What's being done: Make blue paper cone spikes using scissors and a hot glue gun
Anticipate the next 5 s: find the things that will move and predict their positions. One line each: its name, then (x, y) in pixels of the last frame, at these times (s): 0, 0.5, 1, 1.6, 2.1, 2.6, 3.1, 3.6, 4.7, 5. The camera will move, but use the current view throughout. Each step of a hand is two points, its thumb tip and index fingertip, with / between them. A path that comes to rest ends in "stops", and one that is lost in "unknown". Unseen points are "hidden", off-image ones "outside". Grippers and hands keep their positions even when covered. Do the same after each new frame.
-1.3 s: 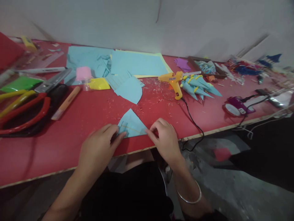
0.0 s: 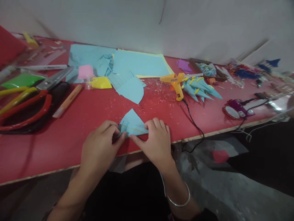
light blue fan-shaped paper piece: (132, 124) (132, 125) (132, 126) (133, 129) (134, 132) (136, 135) (137, 130) stops
left hand: (124, 132)/(116, 140) (122, 134)/(114, 141) (115, 136)/(111, 136) (123, 145)/(126, 135) (135, 153)/(135, 142) (116, 140)/(128, 139) (128, 141)/(129, 140) (126, 137)/(117, 145) (120, 142)/(124, 139) (125, 137)/(119, 141)
right hand: (131, 134)/(144, 131) (150, 131)/(150, 134) (160, 129)/(151, 124) (134, 149)/(127, 139) (138, 144)/(133, 140) (145, 142)/(136, 140) (136, 139)/(136, 140) (135, 130)/(141, 134) (137, 126)/(140, 128) (137, 126)/(140, 128)

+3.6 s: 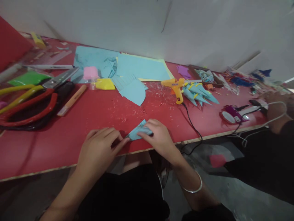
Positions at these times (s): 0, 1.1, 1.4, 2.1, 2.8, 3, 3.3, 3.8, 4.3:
light blue fan-shaped paper piece: (138, 131) (136, 132) (136, 132) (139, 131) (139, 129) (138, 131) (138, 131) (133, 122) (137, 121)
left hand: (128, 137)/(118, 145) (122, 141)/(125, 139) (126, 137)/(120, 141) (125, 135)/(127, 134) (115, 138)/(133, 135) (113, 140)/(131, 135) (115, 141)/(129, 132) (129, 149)/(133, 133) (135, 141)/(140, 129)
right hand: (136, 131)/(142, 134) (138, 127)/(141, 129) (138, 127)/(141, 129) (145, 130)/(149, 121) (148, 134)/(148, 117) (142, 136)/(143, 115) (140, 137)/(135, 119) (141, 124)/(136, 129) (176, 96)/(180, 90)

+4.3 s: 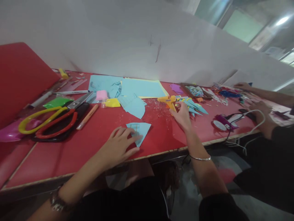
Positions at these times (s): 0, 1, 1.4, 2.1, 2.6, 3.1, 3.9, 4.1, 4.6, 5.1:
yellow hot glue gun: (169, 101) (167, 109) (160, 126) (158, 130) (159, 129) (159, 130) (161, 127) (162, 126) (165, 123) (166, 120)
left hand: (139, 148)/(142, 138) (132, 137)/(137, 134) stops
right hand: (171, 109)/(174, 105) (170, 115)/(170, 115) (159, 136)/(162, 128) (161, 138)/(162, 135) (165, 137)/(164, 136) (165, 136)/(165, 136) (166, 133)/(167, 133) (166, 132)/(169, 132) (169, 129)/(171, 128) (170, 127)/(172, 126)

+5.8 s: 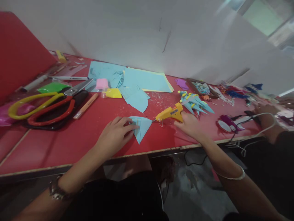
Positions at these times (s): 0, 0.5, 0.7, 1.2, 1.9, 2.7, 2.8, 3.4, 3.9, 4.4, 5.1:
light blue fan-shaped paper piece: (141, 127) (140, 127) (140, 127) (139, 127) (136, 102) (130, 102) (130, 103) (125, 106) (127, 107) (131, 98) (133, 97)
yellow hot glue gun: (173, 114) (179, 107) (179, 104) stops
left hand: (132, 131)/(137, 128) (133, 130)/(137, 127) (134, 123)/(135, 117) (132, 120)/(130, 119) (127, 96)/(123, 99) (124, 95)/(123, 92) (126, 96)/(123, 92) (127, 99)/(123, 97) (125, 96)/(126, 94) (128, 100)/(131, 95) (132, 100)/(130, 109)
right hand: (175, 121)/(177, 119) (176, 113)/(179, 110) (178, 109)/(179, 106) (177, 110)/(178, 107) (170, 113)/(166, 111) (133, 104)/(130, 106) (133, 105)/(131, 107) (131, 107)/(132, 108) (130, 105)/(133, 108) (136, 99)/(137, 103) (133, 102)/(136, 106)

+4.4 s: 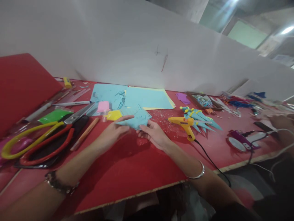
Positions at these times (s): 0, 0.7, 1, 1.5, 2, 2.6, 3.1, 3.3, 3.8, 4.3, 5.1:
light blue fan-shaped paper piece: (134, 123) (135, 123) (136, 123) (137, 122) (137, 122) (137, 121) (137, 122) (137, 121) (137, 122) (136, 124) (138, 127)
left hand: (131, 126)/(134, 119) (134, 125)/(133, 136) (134, 124)/(131, 135) (125, 118)/(125, 127) (126, 118)/(124, 125) (125, 118)/(121, 124) (123, 116)/(119, 123) (123, 117)/(119, 121) (122, 118)/(117, 121) (133, 125)/(128, 132) (135, 128)/(132, 136)

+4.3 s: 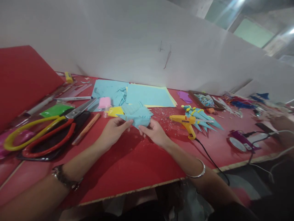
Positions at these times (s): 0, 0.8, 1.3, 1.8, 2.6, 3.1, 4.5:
light blue fan-shaped paper piece: (136, 120) (139, 124) (139, 124) (138, 127) (137, 126) (136, 126) (134, 127)
right hand: (136, 127)/(141, 128) (140, 123)/(143, 125) (141, 122)/(141, 123) (139, 125)/(141, 128) (138, 127)/(142, 130) (137, 128)/(143, 130) (136, 131)/(141, 134)

